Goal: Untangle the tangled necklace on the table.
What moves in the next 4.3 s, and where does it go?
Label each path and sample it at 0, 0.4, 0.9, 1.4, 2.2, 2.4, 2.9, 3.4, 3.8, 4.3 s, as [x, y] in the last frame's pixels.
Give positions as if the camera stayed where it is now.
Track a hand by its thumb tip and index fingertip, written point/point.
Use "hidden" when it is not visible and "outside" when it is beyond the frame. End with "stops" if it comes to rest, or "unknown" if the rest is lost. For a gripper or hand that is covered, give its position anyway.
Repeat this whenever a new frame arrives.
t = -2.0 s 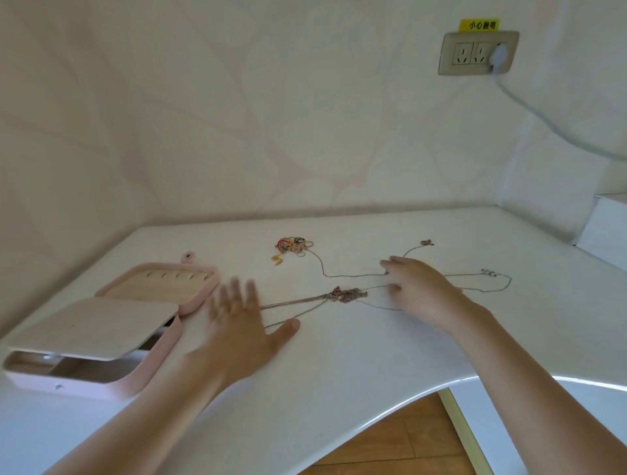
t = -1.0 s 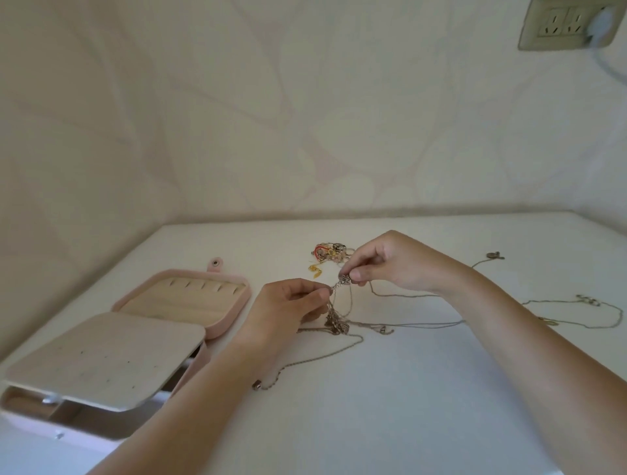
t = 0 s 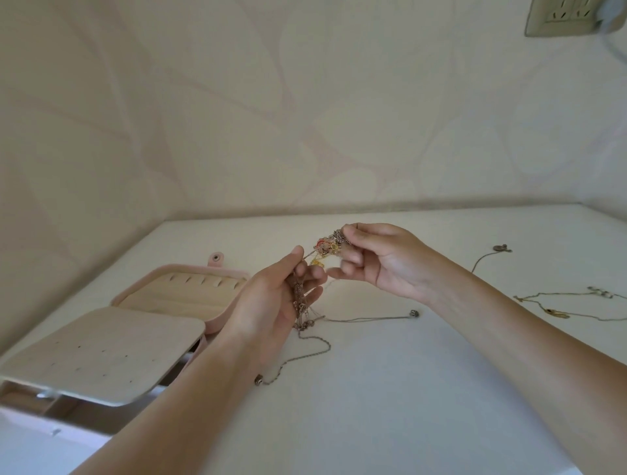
tangled silver necklace chains: [303, 302] [316, 291] [300, 324] [302, 328] [297, 328] [296, 330] [297, 333] [291, 333] [291, 337] [294, 338]
left hand: [301, 248]/[300, 272] [293, 236]/[279, 282] [298, 240]/[300, 254] [316, 244]/[333, 239] [334, 269]/[313, 268] [333, 269]/[300, 271] [329, 272]/[323, 251] [329, 257]/[331, 250] [320, 261]/[323, 268] [319, 253]/[324, 279]
right hand: [339, 230]/[345, 244] [364, 213]/[367, 222] [365, 232]/[363, 240] [334, 256]/[332, 264] [333, 255]/[337, 260] [342, 240]/[343, 246] [335, 238]/[339, 245] [334, 252]/[327, 249] [325, 274]/[317, 255] [327, 265]/[327, 265]

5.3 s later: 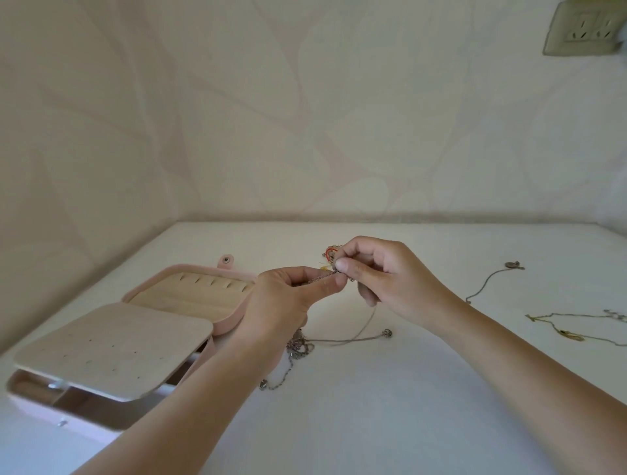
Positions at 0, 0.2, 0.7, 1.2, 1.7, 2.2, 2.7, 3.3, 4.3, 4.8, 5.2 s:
tangled silver necklace chains: [300, 343] [300, 345] [303, 347] [300, 345] [297, 343] [303, 335] [282, 317] [279, 320] [393, 340] [393, 342] [397, 345]
left hand: [349, 273]/[343, 282] [349, 274]/[345, 275] [330, 279]/[348, 285] [337, 260]/[342, 275] [328, 265]/[330, 279] [305, 249]/[324, 241] [271, 248]/[280, 211] [244, 220]/[278, 234] [331, 318]/[331, 293] [313, 294]/[317, 289] [378, 341]/[395, 322]
right hand: [338, 262]/[337, 274] [336, 263]/[337, 275] [336, 254]/[320, 255] [337, 249]/[334, 261] [333, 258]/[331, 271] [345, 243]/[343, 256] [331, 277]/[318, 284] [389, 225]/[360, 226] [560, 304]/[525, 287] [515, 318]/[513, 324] [406, 340]/[403, 334]

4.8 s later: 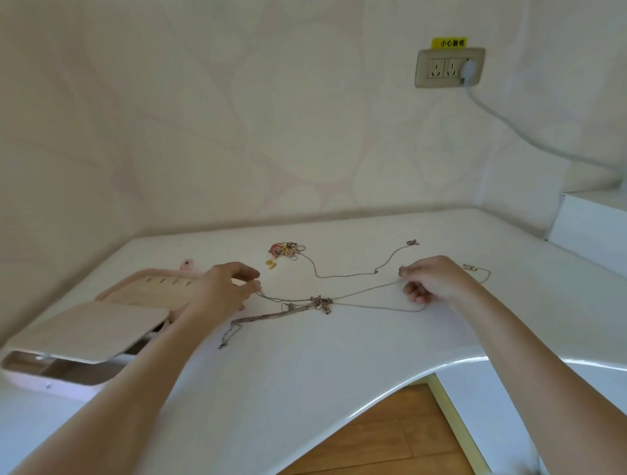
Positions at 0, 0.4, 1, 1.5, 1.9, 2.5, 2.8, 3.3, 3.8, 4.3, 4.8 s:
tangled silver necklace chains: [319, 305] [320, 305] [314, 302] [295, 301] [273, 301] [263, 292] [269, 282] [265, 284] [264, 284] [271, 279] [273, 280]
left hand: [257, 278]/[259, 274] [307, 304]/[319, 290] [305, 302]/[316, 292] [291, 284]/[294, 291] [270, 282]/[273, 287] [259, 269]/[263, 273] [261, 262]/[259, 278] [252, 255]/[251, 266] [269, 263]/[266, 268] [261, 260]/[262, 267] [248, 244]/[245, 262]
right hand: [400, 276]/[400, 280] [326, 300]/[325, 296] [319, 302]/[313, 299] [296, 287]/[293, 289] [277, 284]/[276, 281] [275, 277]/[268, 277] [286, 271]/[281, 273] [270, 264]/[273, 268] [269, 251]/[271, 255] [282, 256]/[273, 258] [302, 271]/[294, 253]

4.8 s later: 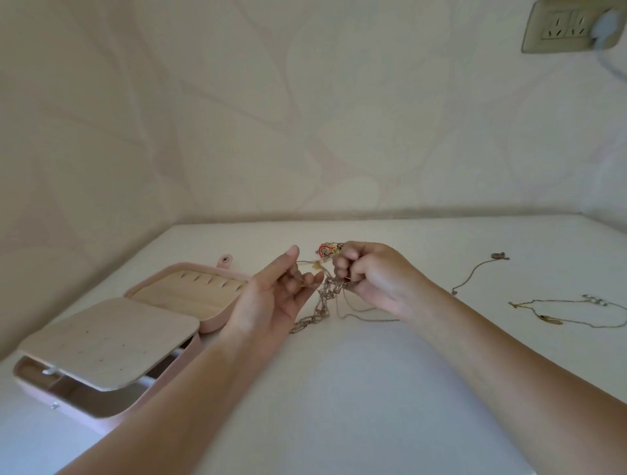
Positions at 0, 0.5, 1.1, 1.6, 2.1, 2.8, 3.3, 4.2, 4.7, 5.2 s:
tangled silver necklace chains: [326, 297] [314, 289] [316, 267] [286, 273] [291, 309] [274, 321] [271, 329] [272, 325] [286, 336] [263, 334]
left hand: [298, 249]/[293, 272] [300, 257]/[315, 234] [257, 222]/[298, 223] [235, 215]/[270, 218] [232, 225]/[244, 236] [259, 242]/[228, 232] [308, 260]/[306, 258] [295, 263]/[304, 247] [326, 304]/[313, 308] [300, 281]/[298, 277]
right hand: [360, 285]/[355, 264] [349, 238]/[339, 244] [392, 225]/[385, 235] [401, 224]/[393, 237] [474, 252]/[486, 254] [515, 255]/[542, 270] [417, 308]/[423, 309] [341, 293]/[343, 292] [468, 303]/[464, 308] [378, 301]/[368, 283]

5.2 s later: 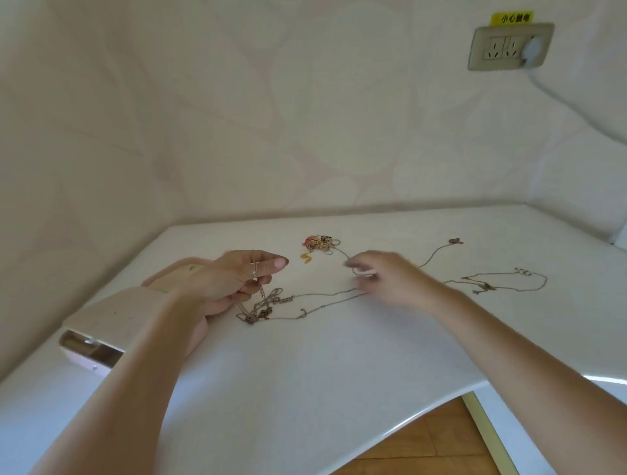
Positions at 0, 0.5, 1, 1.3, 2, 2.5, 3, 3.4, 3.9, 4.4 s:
tangled silver necklace chains: [265, 307] [276, 286] [299, 273] [316, 287] [292, 298] [311, 301] [330, 289] [302, 304] [292, 306] [290, 304]
left hand: [293, 262]/[290, 263] [198, 206]/[206, 216] [161, 182]/[177, 199] [215, 201]/[222, 215] [273, 300]/[263, 308] [271, 287]/[276, 285] [312, 285]/[298, 300] [301, 261]/[302, 280] [282, 241]/[288, 256] [312, 269]/[312, 270]
right hand: [355, 280]/[347, 266] [357, 283]/[361, 260] [380, 271]/[409, 251] [381, 271]/[390, 242] [356, 277]/[373, 255] [380, 266]/[370, 263] [361, 282]/[346, 265] [353, 281]/[347, 272] [311, 295]/[308, 290] [313, 266]/[310, 262]

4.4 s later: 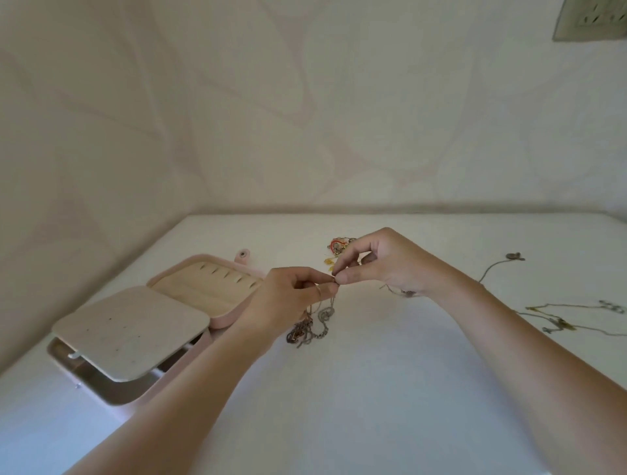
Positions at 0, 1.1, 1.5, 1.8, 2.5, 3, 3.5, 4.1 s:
left hand: [337, 284]/[338, 286] [308, 260]/[313, 263] [326, 265]/[310, 276] [332, 267]/[335, 274] [319, 267]/[320, 288] [334, 266]/[340, 267] [335, 260]/[341, 263] [340, 274]/[340, 281]
right hand: [340, 282]/[336, 275] [335, 256]/[331, 254] [342, 250]/[338, 249] [330, 256]/[328, 256] [332, 253]/[335, 254] [340, 241]/[332, 264] [340, 239]/[333, 256] [330, 247]/[328, 257]

